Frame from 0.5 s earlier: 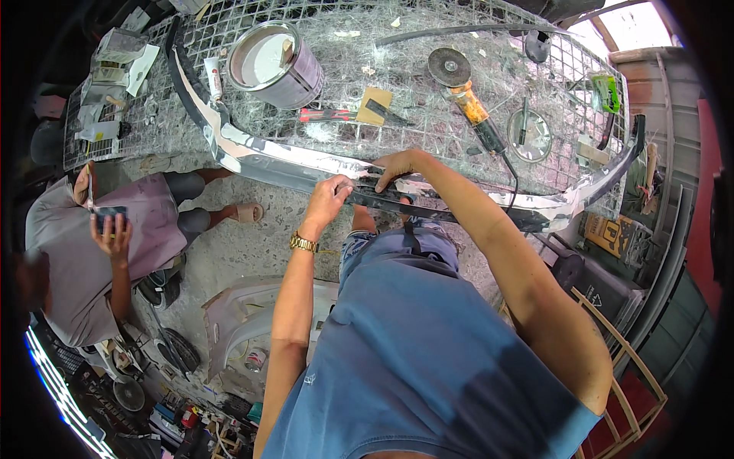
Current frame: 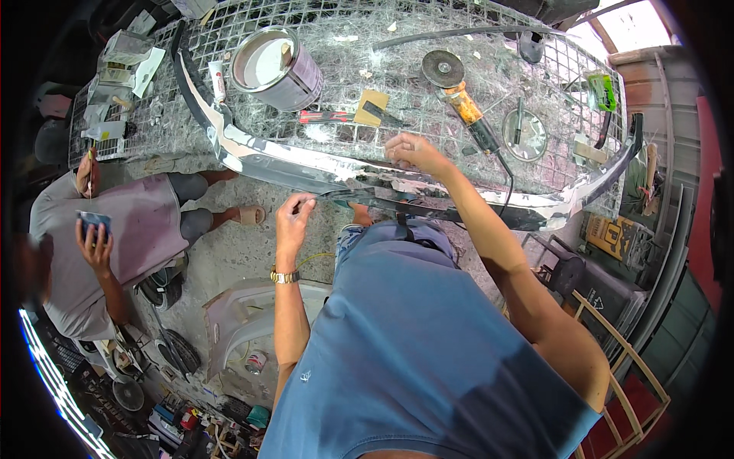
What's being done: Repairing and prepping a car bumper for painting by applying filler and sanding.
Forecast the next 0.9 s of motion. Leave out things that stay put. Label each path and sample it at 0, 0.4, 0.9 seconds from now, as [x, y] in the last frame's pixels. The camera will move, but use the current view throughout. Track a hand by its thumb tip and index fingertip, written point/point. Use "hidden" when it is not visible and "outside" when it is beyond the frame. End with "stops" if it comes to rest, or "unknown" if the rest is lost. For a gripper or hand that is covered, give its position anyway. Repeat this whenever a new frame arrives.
dark gray sandpaper strip: [333, 194] [341, 181] [340, 215]
left hand: [313, 202]/[313, 198] [308, 199]/[307, 197] [331, 213]/[330, 213]
right hand: [390, 155]/[385, 150] [363, 179]/[363, 179] [354, 196]/[362, 189]

